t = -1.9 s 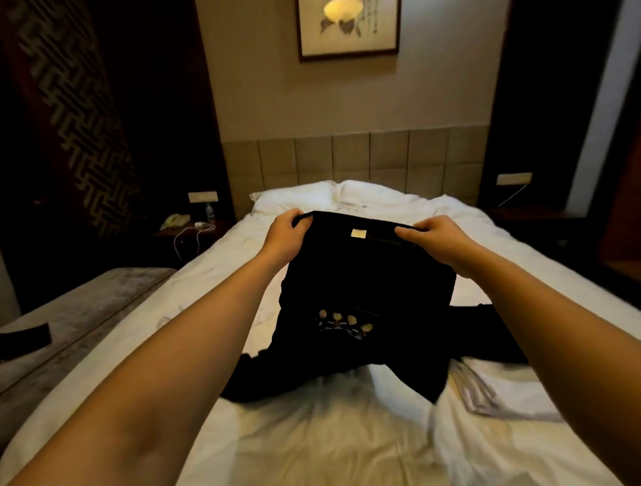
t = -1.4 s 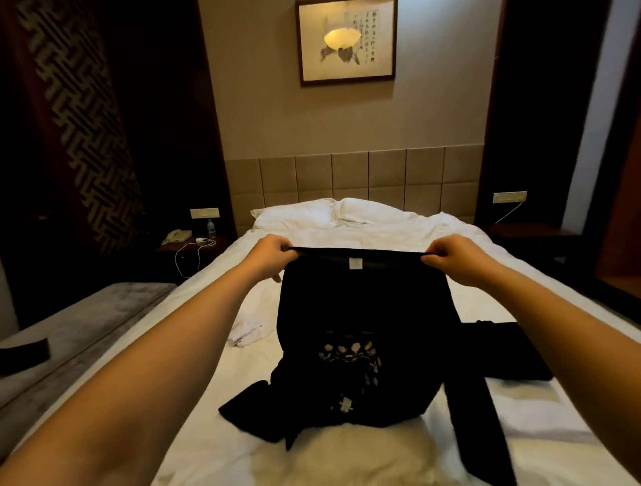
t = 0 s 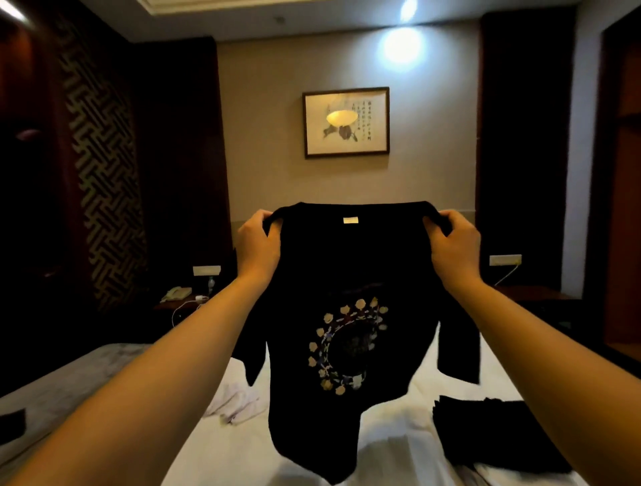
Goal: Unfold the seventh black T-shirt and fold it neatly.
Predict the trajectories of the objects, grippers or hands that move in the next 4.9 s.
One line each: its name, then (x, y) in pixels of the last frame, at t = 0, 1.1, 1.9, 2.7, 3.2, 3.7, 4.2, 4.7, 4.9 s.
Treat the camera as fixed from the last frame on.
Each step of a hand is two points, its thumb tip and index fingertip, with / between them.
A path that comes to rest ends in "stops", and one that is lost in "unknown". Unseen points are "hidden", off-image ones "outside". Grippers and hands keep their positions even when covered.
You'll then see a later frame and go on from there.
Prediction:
black T-shirt with circular print: (351, 331) outside outside outside outside outside outside outside outside
left hand: (278, 214)/(281, 220) (274, 363)/(270, 364) (305, 419)/(296, 426) (272, 460)/(255, 473) (225, 454)/(219, 465) (198, 454)/(198, 464) (201, 477)/outside (181, 479)/outside (182, 467)/(184, 478)
right hand: (427, 216)/(427, 223) (424, 377)/(430, 381) (391, 425)/(399, 435) (327, 437)/(334, 429) (283, 436)/(288, 420) (286, 428)/(287, 430) (256, 469)/(266, 461) outside outside

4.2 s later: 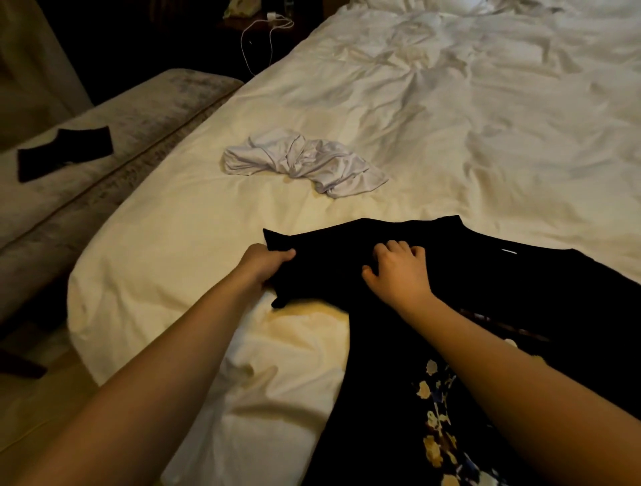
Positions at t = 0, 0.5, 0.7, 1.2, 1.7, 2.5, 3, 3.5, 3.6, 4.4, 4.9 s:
black T-shirt with circular print: (481, 391) (481, 385) (483, 382) (515, 401) (469, 397) (489, 413) (517, 421) (567, 466) (577, 462) (598, 474) (599, 464)
left hand: (293, 250)/(286, 258) (270, 247)/(272, 263) (270, 237)/(274, 249) (474, 223)/(473, 235) (421, 285)/(402, 253) outside outside outside outside outside outside
right hand: (365, 263)/(377, 255) (294, 320)/(300, 295) (296, 313)/(295, 300) (484, 240)/(442, 249) (462, 293)/(476, 278) outside outside outside outside outside outside

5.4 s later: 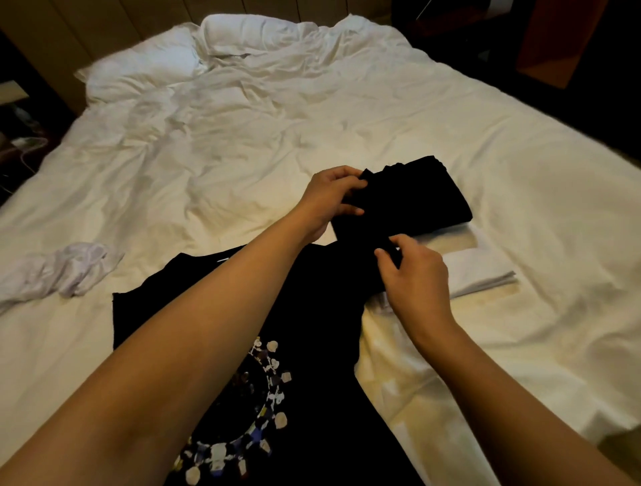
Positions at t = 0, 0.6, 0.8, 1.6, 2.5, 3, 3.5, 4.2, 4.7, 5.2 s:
black T-shirt with circular print: (245, 386) (236, 387) (239, 387) (242, 389) (238, 390) (238, 428) (222, 464) (220, 405) (232, 391) (210, 418)
left hand: (362, 186)/(366, 182) (260, 283)/(264, 287) (286, 262)/(284, 274) (316, 226)/(316, 228) (309, 277)/(311, 260) (249, 446)/(259, 418) outside outside outside outside
right hand: (381, 245)/(383, 240) (286, 260)/(299, 276) (305, 277)/(313, 276) (336, 299)/(340, 283) (314, 314)/(324, 294) outside/(302, 461) outside (304, 469)/(310, 445) (327, 454)/(326, 433) (329, 462)/(324, 453)

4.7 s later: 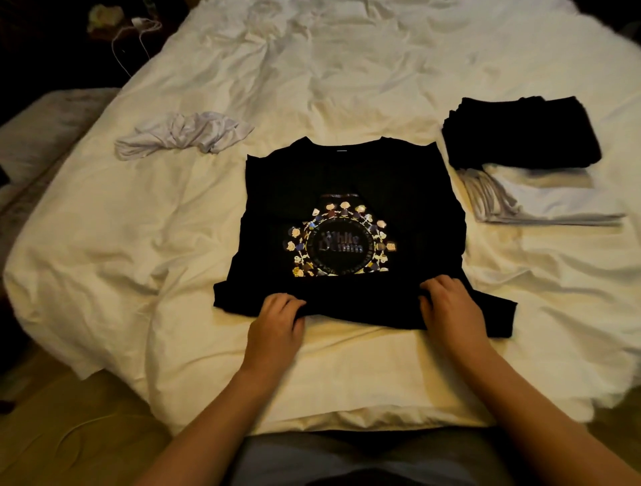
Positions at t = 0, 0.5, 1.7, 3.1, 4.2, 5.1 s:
black T-shirt with circular print: (351, 240) (350, 241) (340, 217) (340, 201) (365, 203) (360, 204)
left hand: (300, 317)/(299, 304) (276, 304)/(278, 297) (257, 172)/(261, 174) (389, 173)/(397, 169) (430, 139)/(424, 143) (435, 136)/(429, 144)
right hand: (422, 299)/(422, 287) (443, 287)/(440, 282) (401, 162)/(403, 165) (428, 207)/(435, 194) (466, 227)/(466, 227) (466, 240)/(469, 232)

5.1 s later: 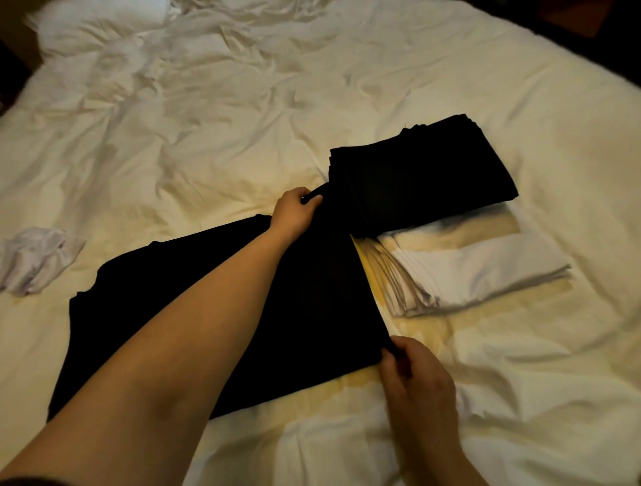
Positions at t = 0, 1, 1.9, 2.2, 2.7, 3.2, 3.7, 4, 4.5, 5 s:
black T-shirt with circular print: (245, 316) (250, 316) (230, 321) (230, 321) (220, 323) (221, 317) (220, 333) (194, 337) (200, 326) (200, 326)
left hand: (319, 194)/(316, 204) (322, 195)/(318, 202) (179, 398)/(181, 351) (95, 453)/(102, 430) (61, 449)/(57, 461) (45, 455)/(49, 461) (51, 450)/(55, 480) (40, 460)/outside (32, 466)/(29, 460) (120, 465)/(119, 427)
right hand: (385, 354)/(384, 343) (396, 339)/(400, 341) (294, 369)/(296, 356) (200, 379)/(206, 351) (125, 325)/(131, 318) (108, 295)/(88, 279) (102, 290)/(119, 278) (72, 286)/(81, 277) (135, 315)/(145, 288) (240, 392)/(264, 361)

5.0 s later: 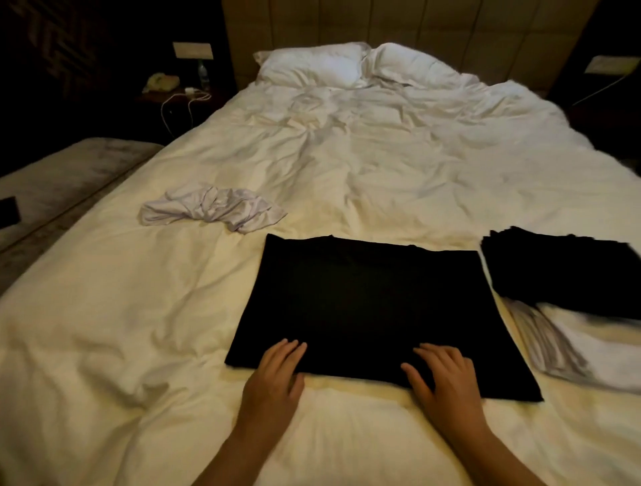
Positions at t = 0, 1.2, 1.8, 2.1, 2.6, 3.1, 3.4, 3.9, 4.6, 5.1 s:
black T-shirt with circular print: (376, 313) (397, 408) (392, 378) (381, 357) (381, 356) (382, 359) (384, 358) (384, 360) (354, 353) (314, 348)
left hand: (300, 375)/(304, 348) (286, 466)/(275, 459) (308, 343)/(294, 349) (314, 305)/(303, 312) (371, 332)/(368, 314) (320, 341)/(292, 305) (322, 339)/(292, 305) (429, 381)/(411, 346) (400, 332)/(398, 330) (274, 324)/(270, 323)
right hand: (406, 366)/(418, 354) outside (489, 367)/(496, 378) (460, 323)/(467, 334) (387, 333)/(391, 315) (443, 356)/(449, 327) (456, 357)/(468, 338) (506, 372)/(509, 377) (440, 378)/(433, 368) (370, 358)/(374, 343)

